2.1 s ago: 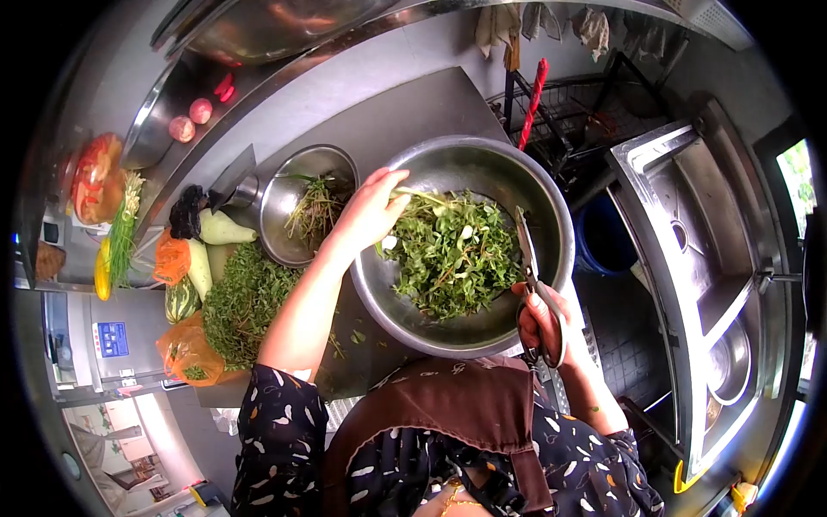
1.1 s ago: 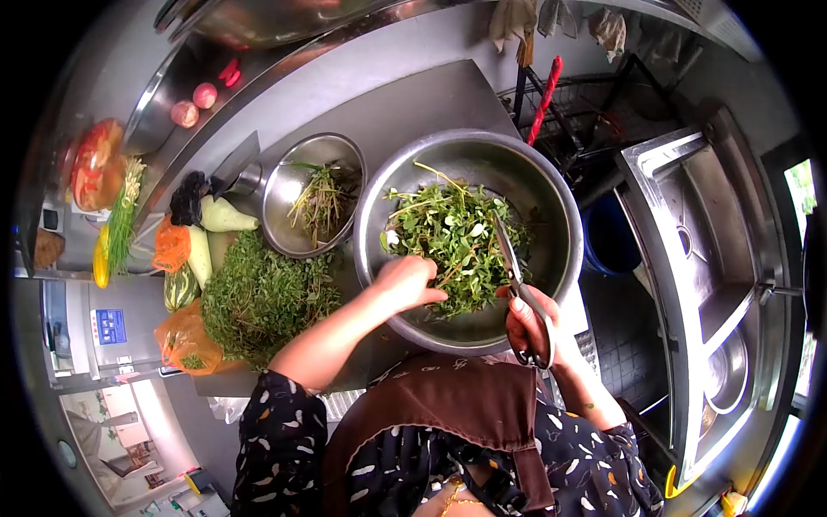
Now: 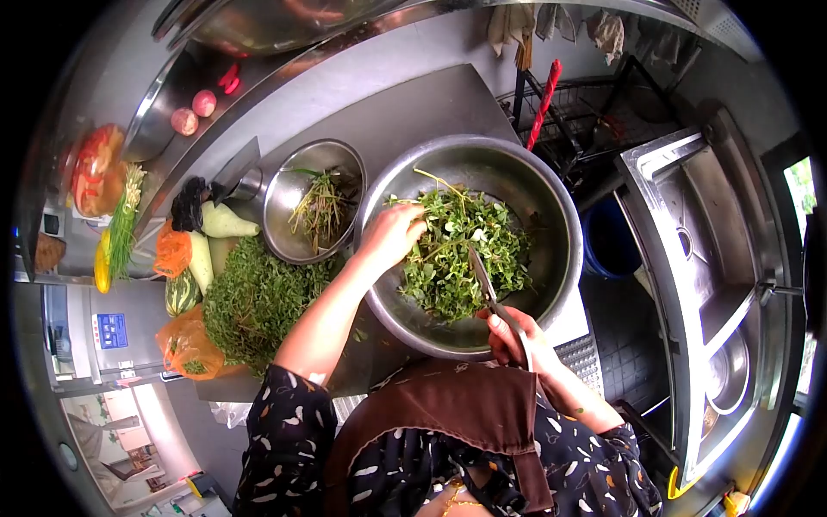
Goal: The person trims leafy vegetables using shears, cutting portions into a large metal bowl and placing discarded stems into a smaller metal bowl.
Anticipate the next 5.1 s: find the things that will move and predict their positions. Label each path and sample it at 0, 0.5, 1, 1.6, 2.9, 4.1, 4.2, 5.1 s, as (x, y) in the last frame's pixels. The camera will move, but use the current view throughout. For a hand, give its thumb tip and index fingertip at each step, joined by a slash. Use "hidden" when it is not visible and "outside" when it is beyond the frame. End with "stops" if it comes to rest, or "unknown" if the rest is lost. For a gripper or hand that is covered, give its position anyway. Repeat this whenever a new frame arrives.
metal shears: (495, 308) (505, 300) (477, 300) (496, 298) (529, 280) (459, 354) (429, 354) (365, 364)
small bunch of leafy greens: hidden hidden hidden hidden hidden (275, 320) (274, 304) (284, 310)
left hand: (420, 228)/(422, 206) (411, 203)/(407, 207) (436, 248)/(437, 262) (434, 247)/(415, 203) (416, 211)/(414, 206) (336, 304)/(312, 277) (276, 298)/(261, 283) (278, 330)/(275, 327)
right hand: (489, 318)/(482, 323) (505, 305)/(485, 306) (471, 314)/(461, 307) (496, 305)/(478, 309) (529, 292)/(511, 286) (464, 357)/(446, 356) (428, 361)/(419, 358) (363, 378)/(360, 368)

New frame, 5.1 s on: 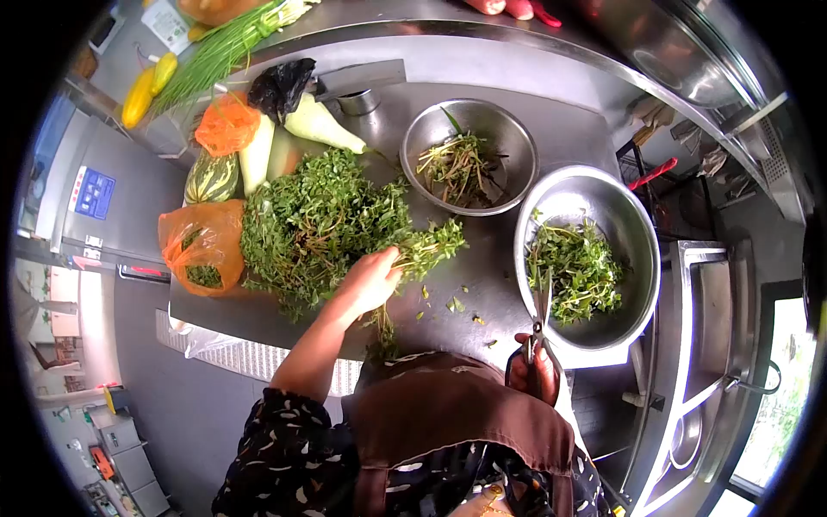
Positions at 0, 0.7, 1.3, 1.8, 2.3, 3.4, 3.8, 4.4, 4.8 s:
metal shears: (539, 333) (588, 339) (609, 340) (621, 337) (626, 331) (608, 332) (611, 330) (624, 326) (626, 326)
small bunch of leafy greens: (424, 249) (613, 262) (623, 276) (621, 278) (611, 263) (612, 252) (620, 265) (595, 227) hidden
left hand: (399, 270)/(391, 264) (586, 231)/(578, 270) (609, 257)/(596, 286) (597, 286)/(600, 270) (585, 251)/(587, 244) (602, 249)/(598, 250) (612, 266)/(604, 263) (587, 230)/(588, 226) (587, 204)/(583, 176)
right hand: (543, 347)/(518, 338) (588, 355)/(571, 336) (611, 347)/(588, 345) (623, 337)/(605, 346) (645, 331)/(607, 328) (608, 344)/(588, 334) (612, 340)/(590, 333) (627, 329)/(605, 330) (633, 329)/(606, 328)

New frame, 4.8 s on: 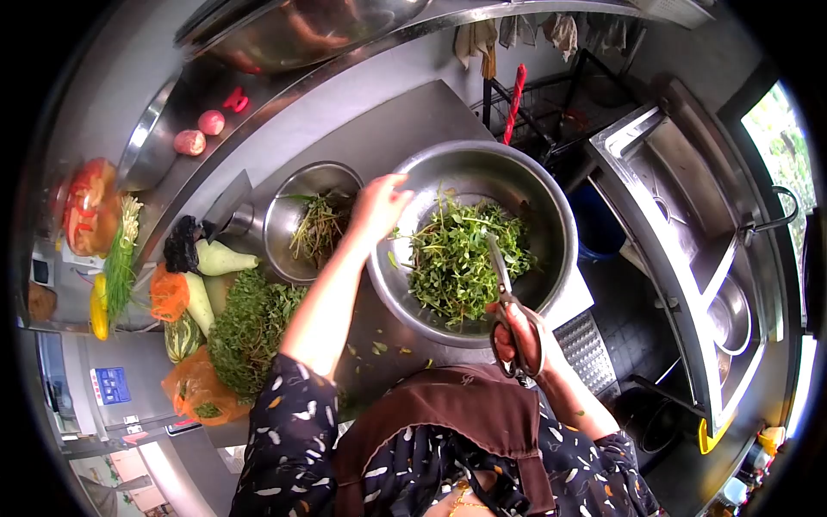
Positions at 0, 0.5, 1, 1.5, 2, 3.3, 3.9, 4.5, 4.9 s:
metal shears: (507, 301) (473, 292) (462, 288) (458, 284) (504, 283) (529, 290) (522, 291) (519, 289) (501, 302)
left hand: (412, 200)/(399, 174) (424, 204)/(424, 200) (433, 235)/(432, 229) (414, 232)/(413, 226) (467, 221)/(459, 212) (449, 249)/(458, 224) (429, 212)/(432, 205) (451, 239)/(440, 242) (463, 270)/(446, 270)
right hand: (510, 304)/(490, 313) (486, 287)/(454, 306) (462, 293)/(446, 308) (460, 287)/(441, 306) (514, 278)/(482, 297) (545, 289)/(502, 296) (535, 295)/(499, 301) (530, 292)/(496, 300) (505, 302)/(480, 315)

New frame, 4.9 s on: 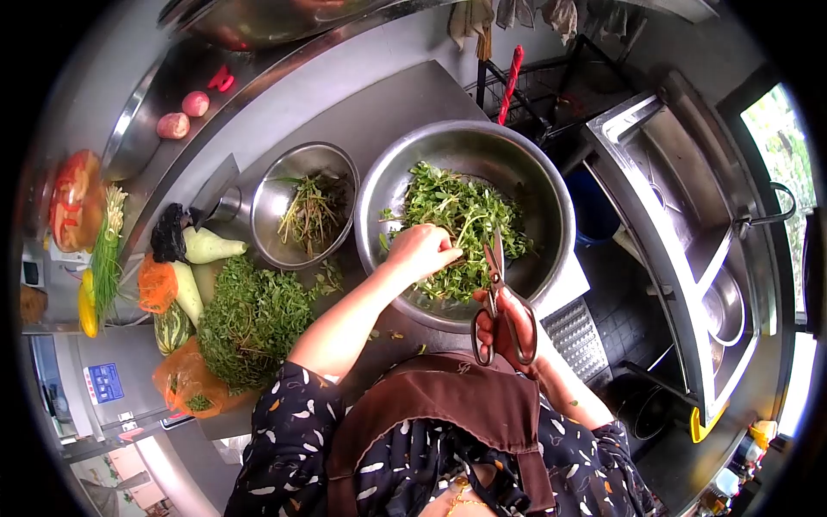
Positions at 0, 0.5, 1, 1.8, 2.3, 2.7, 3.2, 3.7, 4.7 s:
metal shears: (499, 287) (491, 290) (460, 302) (435, 327) (431, 325) (420, 324) (413, 324) (407, 321) (319, 317)
leafy green sprig: hidden hidden (309, 378) (334, 326) hidden hidden hidden hidden hidden
leafy green sprig: hidden hidden hidden hidden hidden hidden hidden (242, 338) (262, 287)
left hand: (457, 253)/(440, 253) (426, 211)/(418, 208) (284, 367)/(282, 370) (310, 303)/(319, 297) (289, 326)/(284, 321) (331, 281)/(325, 282) (286, 308)/(278, 290) (236, 334)/(232, 335) (254, 288)/(258, 282)
right hand: (503, 287)/(477, 299) (496, 292)/(470, 301) (468, 305)/(445, 312) (437, 339)/(423, 338) (430, 332)/(419, 334) (418, 342)/(412, 333) (408, 350)/(410, 329) (403, 347)/(405, 331) (310, 343)/(325, 320)

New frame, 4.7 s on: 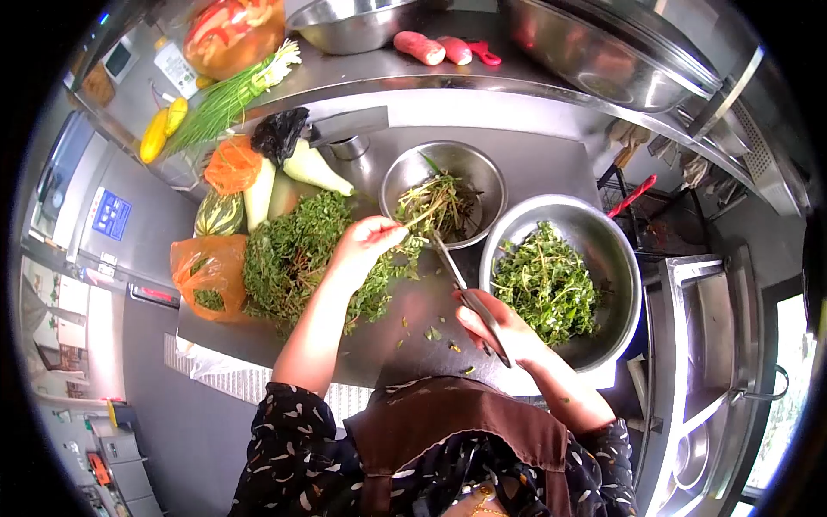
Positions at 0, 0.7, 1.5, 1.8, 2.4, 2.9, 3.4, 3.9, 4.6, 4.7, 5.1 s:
metal shears: (465, 295) (523, 284) (497, 336) (499, 337) (504, 341) (435, 357) (420, 353) (480, 346) (490, 344) stops
leafy green sprig: (406, 238) (502, 256) hidden hidden hidden hidden hidden hidden hidden hidden hidden
large bunch of leafy greens: hidden hidden (365, 272) (407, 302) (395, 293) (395, 293) (395, 293) (374, 271) (386, 271) stops
long leafy sprig with yellowish stem: hidden hidden hidden hidden hidden (382, 315) (372, 318) (321, 258) (381, 184) (374, 178) (418, 162)
left hand: (399, 234)/(403, 232) (481, 252)/(484, 246) (340, 300)/(333, 278) (389, 328)/(374, 309) (332, 276)/(335, 268) (377, 327)/(369, 327) (367, 326)/(362, 325) (305, 257)/(295, 250) (405, 68)/(399, 65) (402, 28)/(394, 29) (467, 94)/(463, 83)
right hand: (456, 313)/(455, 301) (526, 287)/(495, 284) (500, 344)/(483, 342) unknown

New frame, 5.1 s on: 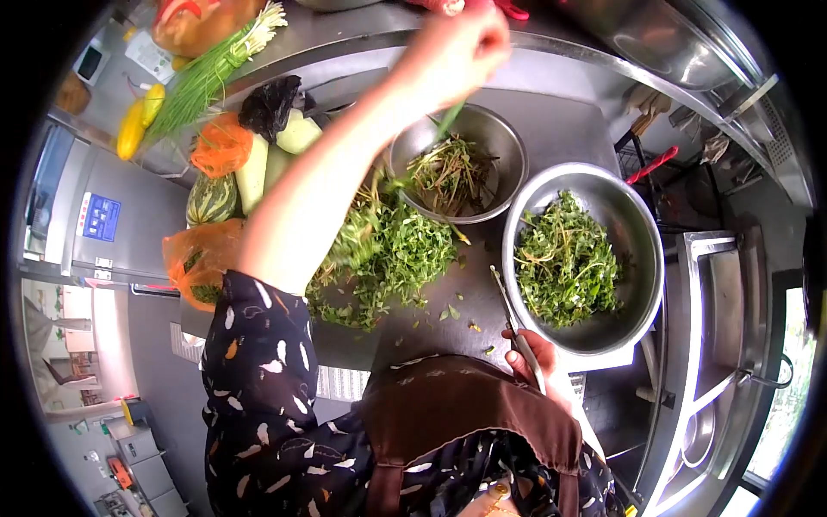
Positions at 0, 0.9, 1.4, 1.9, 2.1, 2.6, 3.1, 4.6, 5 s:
metal shears: (514, 328) (459, 278) (453, 219) (517, 294) (555, 311) (612, 336) (601, 319) (589, 321) (572, 321)
large bunch of leafy greens: (401, 256) (401, 256) (401, 256) (401, 256) (401, 256) (401, 256) (401, 256) (401, 256) (416, 264)
long leafy sprig with yellowish stem: (442, 129) (380, 196) (403, 145) (491, 232) (540, 276) (572, 213) (574, 227) hidden hidden
left hand: (502, 49)/(496, 36) (380, 207)/(379, 206) (405, 152)/(409, 152) (497, 193)/(490, 206) (558, 237)/(544, 244) (546, 183)/(554, 188) (542, 205)/(546, 204) (407, 182)/(405, 176) (424, 256)/(397, 232)
right hand: (505, 352)/(506, 336) (457, 283)/(453, 297) (464, 206)/(435, 232) (523, 307)/(494, 300) (558, 318)/(532, 314) (615, 349)/(589, 333) (603, 329)/(578, 323) (592, 325)/(567, 328) (574, 326)/(550, 328)

